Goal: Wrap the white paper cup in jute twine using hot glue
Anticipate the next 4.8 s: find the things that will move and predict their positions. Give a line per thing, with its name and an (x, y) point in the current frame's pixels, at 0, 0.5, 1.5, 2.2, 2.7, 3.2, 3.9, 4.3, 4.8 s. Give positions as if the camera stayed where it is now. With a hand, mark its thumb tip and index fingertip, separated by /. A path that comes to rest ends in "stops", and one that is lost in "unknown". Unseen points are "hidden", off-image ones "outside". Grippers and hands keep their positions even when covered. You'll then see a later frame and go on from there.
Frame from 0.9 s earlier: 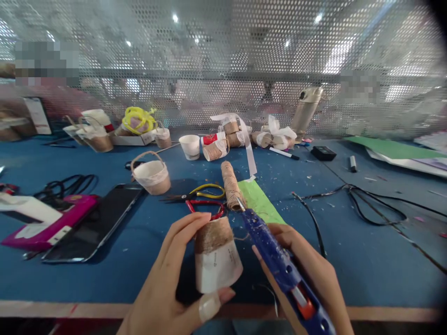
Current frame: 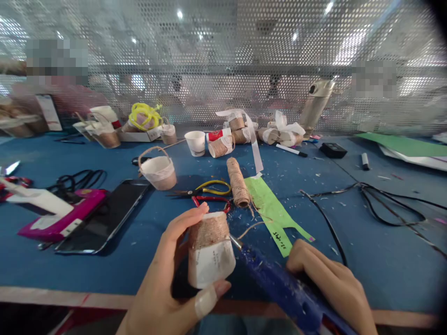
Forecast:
left hand: (215, 272)/(195, 219) (216, 272)/(199, 223) (215, 280)/(198, 223) (217, 283)/(198, 224) (216, 284)/(202, 224) (217, 287)/(203, 226) (217, 283)/(201, 227) stops
right hand: (286, 275)/(299, 292) (287, 270)/(288, 294) (288, 283)/(310, 297) (286, 278)/(306, 299) (291, 274)/(306, 301) (285, 269)/(303, 305) (283, 266)/(299, 302) (282, 265)/(300, 300) (288, 271)/(299, 298)

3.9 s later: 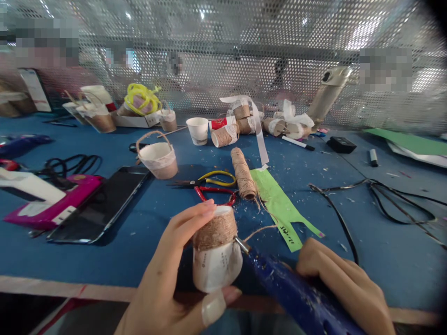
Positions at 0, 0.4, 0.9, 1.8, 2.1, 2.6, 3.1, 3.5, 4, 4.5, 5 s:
blue hot glue gun: (296, 293) (296, 294) (294, 294) (293, 297) (294, 298) (291, 298) (290, 300) (290, 302) stops
left hand: (222, 278)/(206, 219) (228, 278)/(210, 218) (226, 277)/(207, 218) (222, 285)/(205, 221) (224, 287)/(208, 220) (244, 314)/(216, 230) (229, 291)/(212, 223) (228, 294)/(210, 224) (226, 290)/(207, 222) (224, 290)/(206, 223) (223, 293)/(202, 227)
right hand: (295, 262)/(311, 299) (294, 261)/(313, 297) (303, 269)/(311, 295) (285, 266)/(308, 299) (304, 287)/(308, 303) (306, 284)/(307, 301) unknown

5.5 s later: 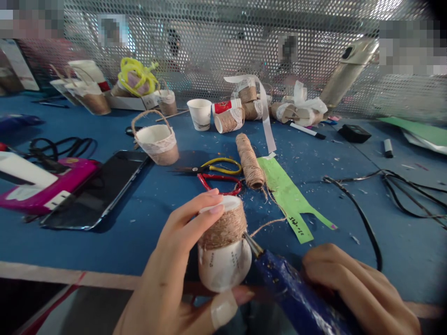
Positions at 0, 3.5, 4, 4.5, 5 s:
left hand: (232, 287)/(211, 215) (238, 280)/(222, 214) (235, 286)/(219, 216) (236, 286)/(219, 217) (233, 282)/(217, 214)

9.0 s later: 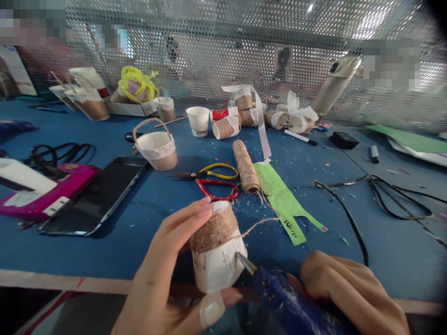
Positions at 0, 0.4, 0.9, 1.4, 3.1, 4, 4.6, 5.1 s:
blue hot glue gun: (295, 305) (295, 304) (299, 295) (293, 299) (295, 300) (296, 304) stops
left hand: (218, 283)/(194, 220) (219, 282)/(196, 219) (224, 272)/(211, 219) (227, 272)/(200, 218) (222, 276)/(192, 209) (220, 277)/(194, 212) (226, 282)/(201, 214) (228, 279)/(205, 214)
right hand: (299, 272)/(324, 317) (298, 273)/(326, 321) (313, 279)/(323, 306) (310, 280)/(316, 308) (314, 311)/(314, 305) (319, 326)/(309, 307) (310, 301)/(311, 312) (307, 297)/(307, 310)

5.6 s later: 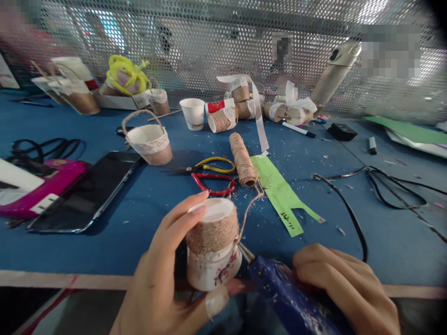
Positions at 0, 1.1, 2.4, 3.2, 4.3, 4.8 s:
right hand: (306, 291)/(303, 298) (322, 298)/(303, 300) (314, 312)/(303, 298) (312, 302)/(303, 299) (285, 274)/(301, 300) (285, 273)/(301, 298)

